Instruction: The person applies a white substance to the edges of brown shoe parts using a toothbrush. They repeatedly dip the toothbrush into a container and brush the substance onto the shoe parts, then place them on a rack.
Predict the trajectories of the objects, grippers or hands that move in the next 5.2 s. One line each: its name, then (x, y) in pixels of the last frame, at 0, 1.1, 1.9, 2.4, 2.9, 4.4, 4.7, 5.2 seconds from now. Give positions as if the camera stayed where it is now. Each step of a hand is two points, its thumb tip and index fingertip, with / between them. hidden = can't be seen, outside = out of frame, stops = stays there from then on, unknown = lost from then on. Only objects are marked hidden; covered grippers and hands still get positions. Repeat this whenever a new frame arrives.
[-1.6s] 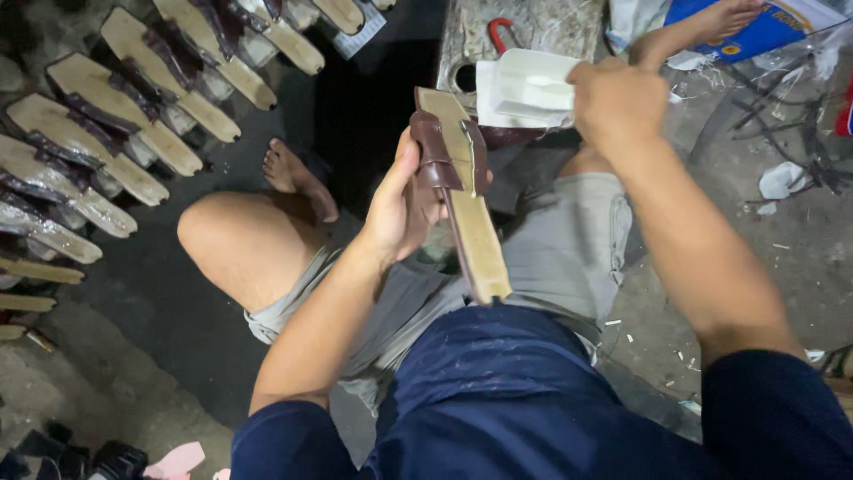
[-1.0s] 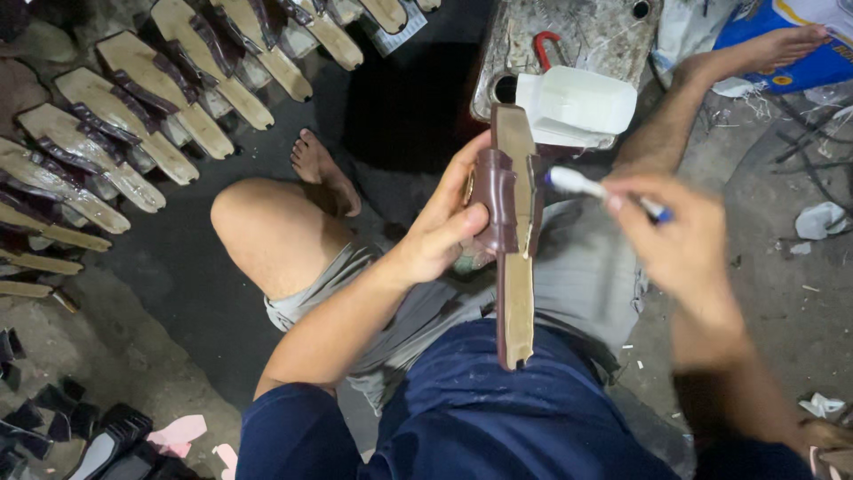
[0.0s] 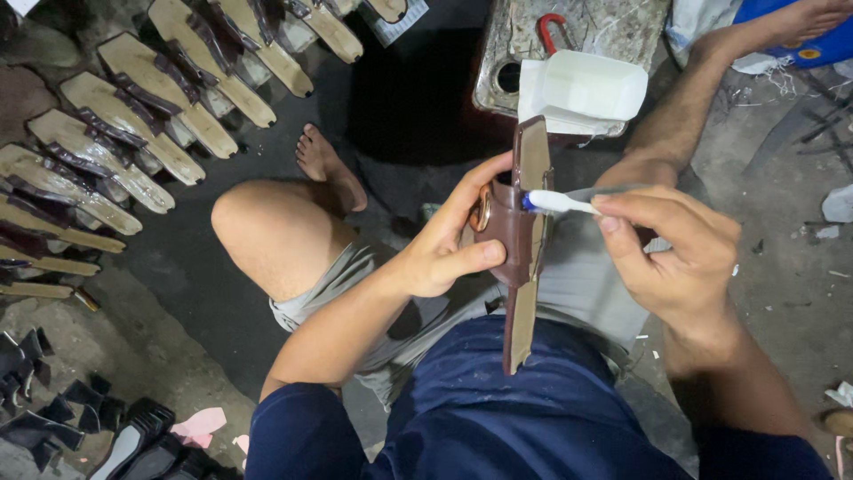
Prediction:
brown sandal upper with tan insole: (521, 240) (521, 230) (529, 239) (521, 226) (516, 219) (513, 208) (512, 191) (564, 195)
white and blue toothbrush: (584, 207) (587, 232) (585, 213) (570, 243) (569, 222) (595, 217) (600, 320) (639, 255)
left hand: (500, 252)/(507, 157) (499, 276)/(516, 185) (500, 251)/(510, 160) (482, 210)/(490, 132) (484, 199)/(480, 130) (464, 183)/(468, 121) (451, 149)/(468, 116) (542, 238)/(520, 161)
right hand: (607, 208)/(610, 199) (606, 226)/(616, 220) (599, 211)/(608, 205) (587, 237)/(591, 232) (588, 223)/(593, 218) (601, 228)/(612, 216) (565, 283)/(591, 260) (588, 227)/(631, 222)

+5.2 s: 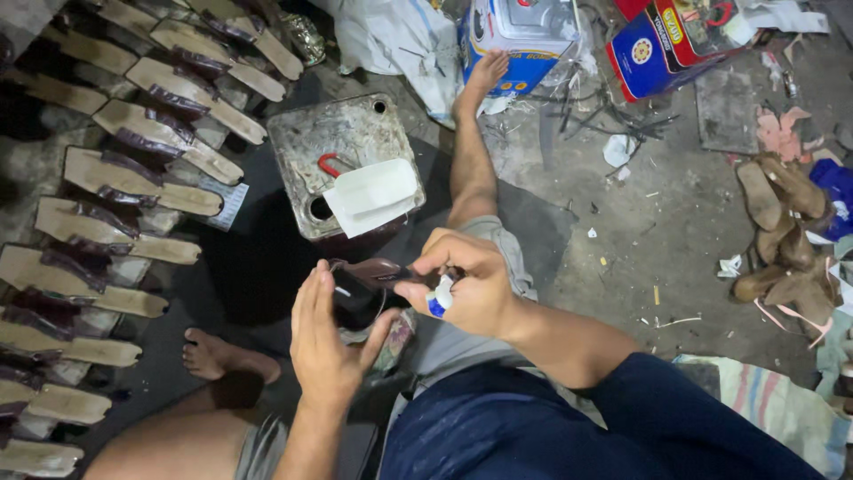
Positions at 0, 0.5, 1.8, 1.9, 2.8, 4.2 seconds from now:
brown sandal upper with tan insole: (373, 277) (299, 285) (336, 301) (336, 302) (312, 291) (321, 286)
white and blue toothbrush: (443, 291) (435, 186) (381, 289) (380, 293) (405, 342) (411, 260)
left hand: (391, 312)/(325, 273) (339, 296)/(265, 269) (354, 310)/(328, 318) (352, 310)/(328, 318) (328, 296)/(298, 305) (355, 314)/(297, 277)
right hand: (399, 291)/(421, 273) (439, 194)/(438, 176) (394, 295)/(385, 283) (392, 297)/(383, 285) (411, 339)/(408, 328) (415, 256)/(411, 250)

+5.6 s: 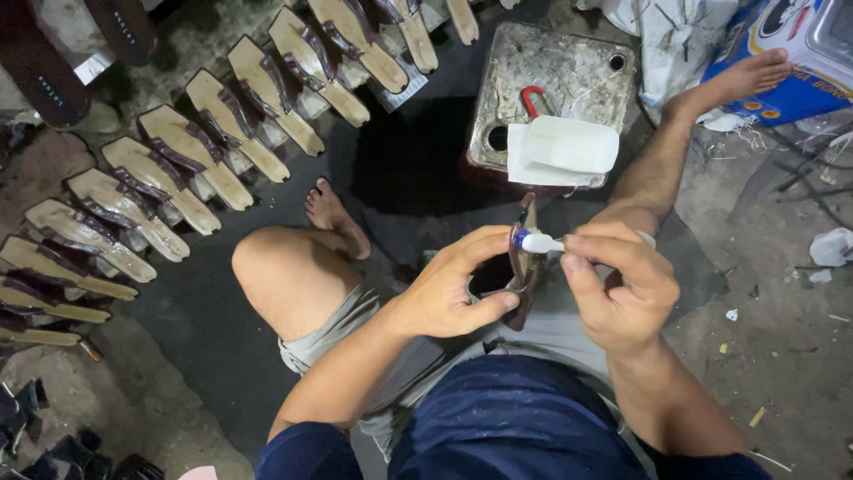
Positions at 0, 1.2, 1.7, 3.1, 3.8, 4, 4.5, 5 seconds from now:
brown sandal upper with tan insole: (520, 264) (514, 264) (491, 237) (510, 273) (495, 273) (496, 271) (488, 245) (478, 234)
white and blue toothbrush: (557, 245) (564, 249) (582, 259) (583, 232) (546, 255) (545, 258) (527, 268) (507, 305)
left hand: (511, 302)/(514, 238) (495, 298)/(507, 216) (466, 248)/(486, 200) (488, 277)/(505, 227) (482, 275)/(507, 224) (483, 272)/(507, 220) (475, 248)/(486, 196) (458, 231)/(462, 181)
right hand: (570, 252)/(577, 241) (574, 245)/(582, 240) (595, 267)/(598, 255) (592, 236)/(595, 229) (552, 254)/(556, 248) (552, 256)/(556, 250) (534, 266)/(535, 259) (511, 301)/(511, 297)

